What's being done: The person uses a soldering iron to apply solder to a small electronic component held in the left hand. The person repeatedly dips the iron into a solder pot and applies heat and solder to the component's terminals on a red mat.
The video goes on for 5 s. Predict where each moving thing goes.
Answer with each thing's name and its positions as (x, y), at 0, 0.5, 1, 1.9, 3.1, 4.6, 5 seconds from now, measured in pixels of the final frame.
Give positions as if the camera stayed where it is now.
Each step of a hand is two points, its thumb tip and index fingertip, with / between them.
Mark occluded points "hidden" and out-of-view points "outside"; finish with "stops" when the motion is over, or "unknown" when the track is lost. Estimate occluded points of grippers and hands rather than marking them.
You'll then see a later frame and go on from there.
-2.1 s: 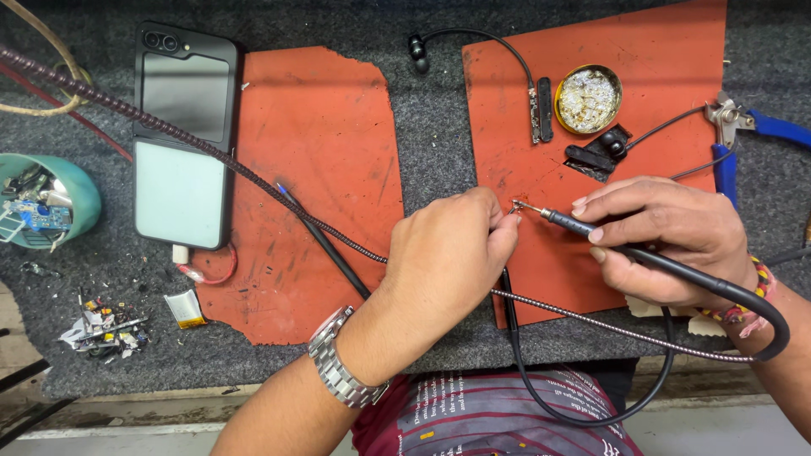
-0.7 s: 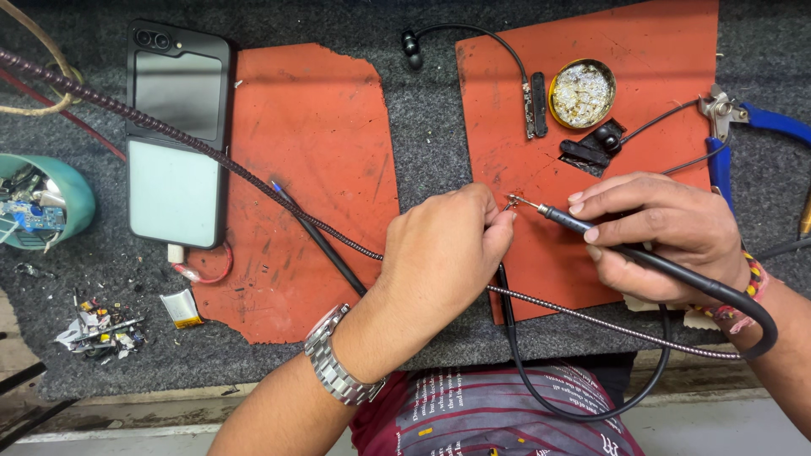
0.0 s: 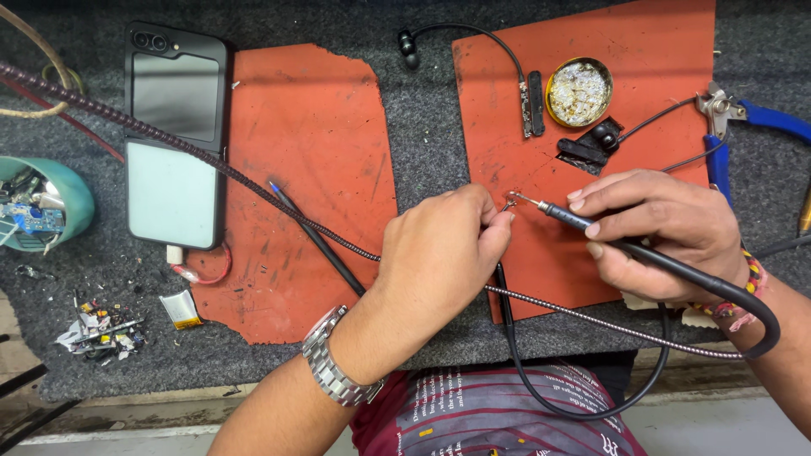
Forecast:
black soldering iron: (625, 246) (656, 236) (637, 245) (626, 250) (612, 264) (617, 263) (607, 261)
black neckband earphones with stripped wire end: (504, 298) (511, 292) (508, 287) (523, 290) (526, 289) (521, 286) (520, 285)
left hand: (506, 219)/(483, 226) (515, 226)/(500, 227) (486, 211)/(466, 224) (511, 214)/(492, 224) (516, 206)/(491, 227) stops
right hand: (594, 247)/(598, 234) (629, 244)/(654, 221) (612, 247)/(623, 230) (600, 249)/(613, 230) (586, 258)/(597, 243) (593, 261)/(605, 248) (582, 253)/(592, 244)

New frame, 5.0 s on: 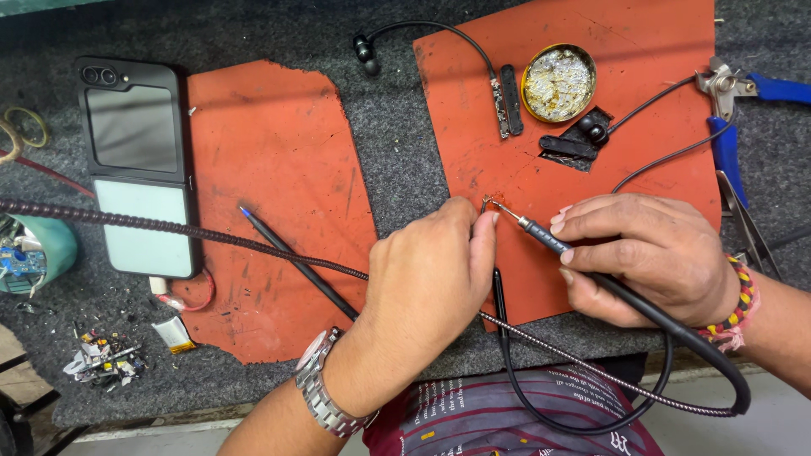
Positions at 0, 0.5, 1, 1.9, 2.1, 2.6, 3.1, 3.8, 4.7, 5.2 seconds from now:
black soldering iron: (590, 272) (590, 274) (597, 272) (586, 271) (587, 272) (596, 272) (593, 272) (652, 198) (644, 180) hidden
black neckband earphones with stripped wire end: (499, 301) (500, 301) (499, 302) (499, 302) (500, 303) (495, 304) (494, 302) (494, 309) (496, 319) (507, 283)
left hand: (492, 219)/(463, 240) (492, 216)/(463, 237) (492, 227)/(465, 246) (494, 224)/(465, 241) (496, 226)/(469, 243) (497, 227)/(470, 243) (498, 226)/(469, 242) (497, 229)/(468, 245) (497, 233)/(473, 245) (505, 211)/(487, 225)
right hand: (565, 262)/(573, 255) (566, 264)/(574, 257) (572, 267)/(583, 255) (561, 260)/(570, 253) (561, 262)/(571, 253) (570, 272)/(579, 256) (568, 267)/(575, 256) (616, 187)/(638, 164) (606, 158)/(622, 134) unknown

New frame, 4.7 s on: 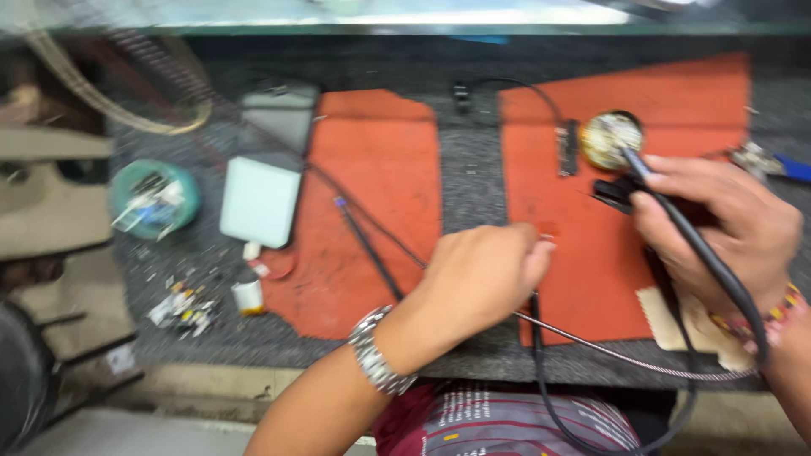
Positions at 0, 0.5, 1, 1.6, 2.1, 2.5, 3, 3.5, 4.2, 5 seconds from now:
black soldering iron: (678, 222) hidden hidden (687, 238) (642, 285) stops
black neckband earphones with stripped wire end: (536, 323) (544, 302) (543, 311) (540, 314) stops
left hand: (547, 247)/(522, 258) (553, 235)/(532, 249) (554, 240)/(533, 246) (552, 244)/(525, 257) stops

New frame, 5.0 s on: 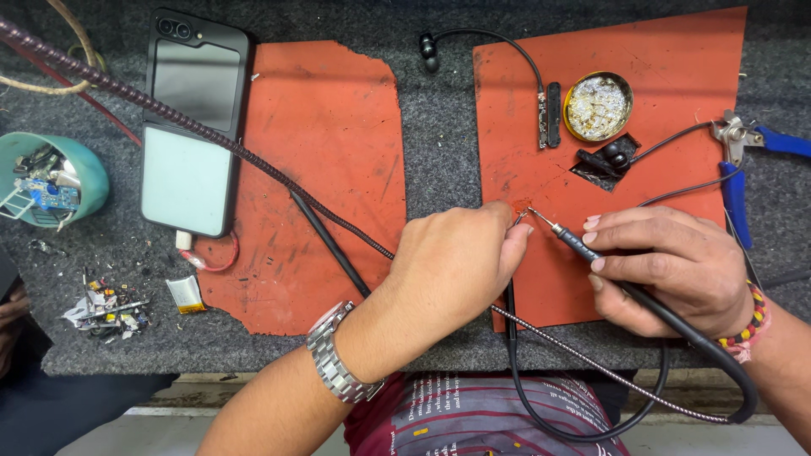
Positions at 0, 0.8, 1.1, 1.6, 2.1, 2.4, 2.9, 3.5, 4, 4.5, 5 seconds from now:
black soldering iron: (621, 279) (680, 219) (684, 209) (669, 209) (648, 206) (645, 207) (645, 207) (630, 275) (620, 283) (620, 284) (636, 249)
left hand: (526, 230)/(494, 240) (522, 246)/(496, 251) (515, 246)/(494, 255) (517, 240)/(494, 247) (520, 238)/(496, 246) (519, 240)/(494, 245) (520, 239)/(494, 246) (521, 230)/(493, 242) (521, 227)/(490, 240) (521, 227)/(492, 241) (525, 240)/(501, 245)
right hand: (594, 272)/(602, 261) (650, 195)/(668, 188) (651, 189)/(669, 180) (637, 193)/(655, 181) (615, 191)/(637, 181) (612, 193)/(634, 182) (614, 194)/(636, 182) (606, 266)/(621, 253) (596, 278)/(608, 267) (592, 279)/(604, 266) (605, 263)/(628, 234)

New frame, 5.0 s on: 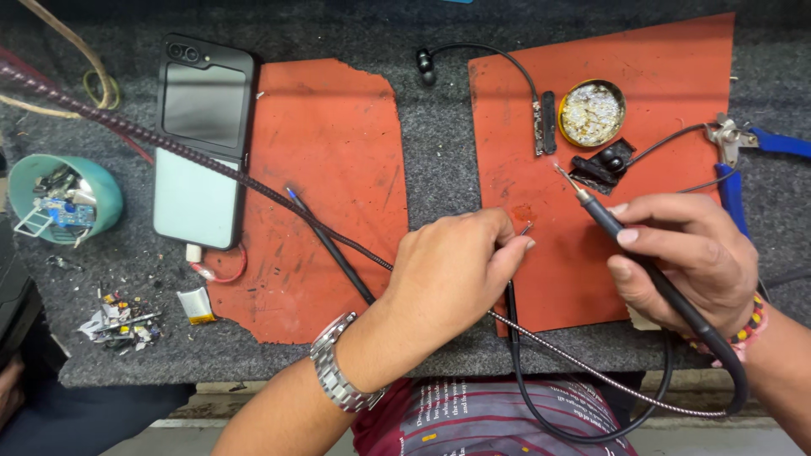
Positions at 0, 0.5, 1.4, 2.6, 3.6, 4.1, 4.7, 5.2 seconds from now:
black soldering iron: (636, 251) (617, 238) (644, 230) (625, 274) (619, 277) (637, 268) (624, 281) (615, 283)
left hand: (526, 245)/(503, 250) (546, 268)/(529, 257) (526, 241)/(499, 248) (523, 234)/(496, 241) (521, 234)/(496, 246) (521, 239)/(494, 246) (520, 231)/(491, 245) (520, 230)/(490, 242)
right hand: (606, 265)/(627, 236) (575, 268)/(578, 254) (620, 290)/(609, 243) (596, 275)/(609, 271) (593, 280)/(603, 273) (600, 265)/(619, 259) (595, 278)/(607, 273) (588, 281)/(598, 274)

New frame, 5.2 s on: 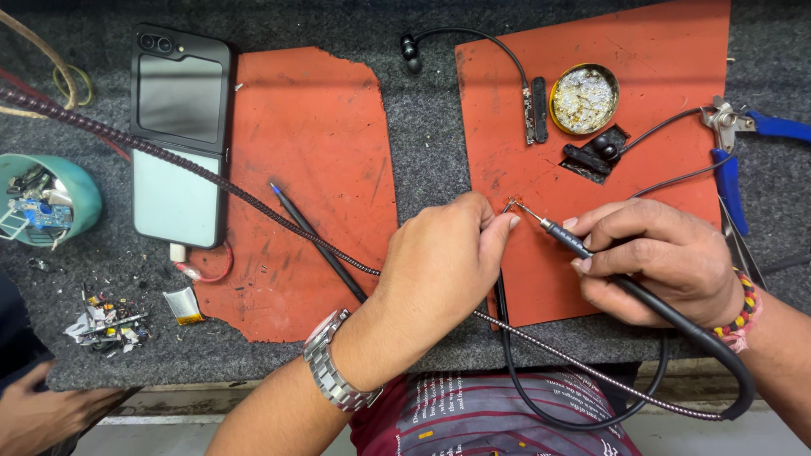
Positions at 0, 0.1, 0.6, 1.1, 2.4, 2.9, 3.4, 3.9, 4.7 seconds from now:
black soldering iron: (610, 272) (612, 272) (608, 269) (607, 270) (661, 195) (645, 189) (638, 190) (636, 190) (632, 194)
right hand: (581, 271)/(591, 264) (582, 271)/(593, 264) (577, 268)/(588, 264) (576, 268)/(588, 265) (620, 173)/(644, 163) (609, 163)/(627, 158) (604, 163)/(619, 158) (601, 167)/(614, 161) (597, 176)/(608, 170)

